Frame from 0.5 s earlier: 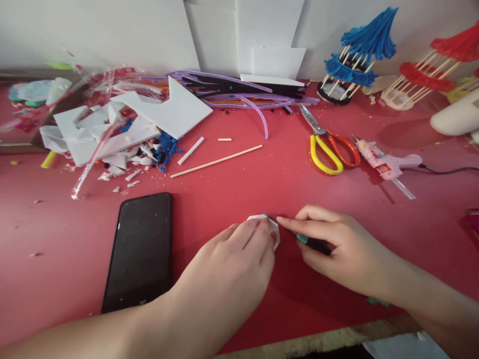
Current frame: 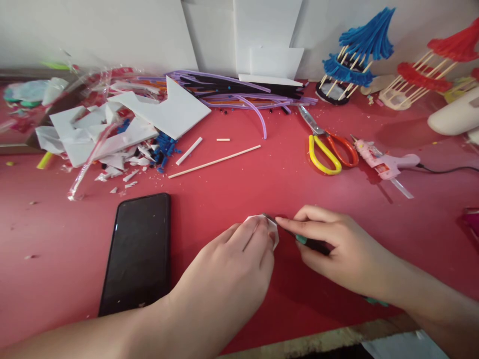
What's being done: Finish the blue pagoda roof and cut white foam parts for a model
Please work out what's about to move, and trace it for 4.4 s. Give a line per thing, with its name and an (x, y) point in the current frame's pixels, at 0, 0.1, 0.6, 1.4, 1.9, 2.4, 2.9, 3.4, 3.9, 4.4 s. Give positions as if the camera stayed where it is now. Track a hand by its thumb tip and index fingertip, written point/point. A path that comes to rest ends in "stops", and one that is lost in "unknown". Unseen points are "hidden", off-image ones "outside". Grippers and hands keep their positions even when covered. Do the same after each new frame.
green and black utility knife: (320, 246) (320, 246) (319, 253) (312, 252) (318, 259) (332, 272) (343, 269) (323, 251) (343, 267) (333, 258)
left hand: (255, 256)/(274, 235) (257, 254)/(273, 234) (258, 256)/(272, 236) (250, 257)/(268, 241) (256, 256)/(271, 240) (258, 255)/(274, 238) (245, 257)/(272, 233) (253, 251)/(274, 238) (244, 244)/(259, 218) (260, 299)/(279, 255)
right hand: (305, 244)/(272, 224) (305, 244)/(272, 224) (303, 247)/(269, 227) (298, 242)/(270, 227) (301, 246)/(272, 232) (314, 256)/(281, 240) (326, 256)/(294, 232) (308, 245)/(274, 223) (328, 257)/(288, 235) (317, 250)/(282, 229)

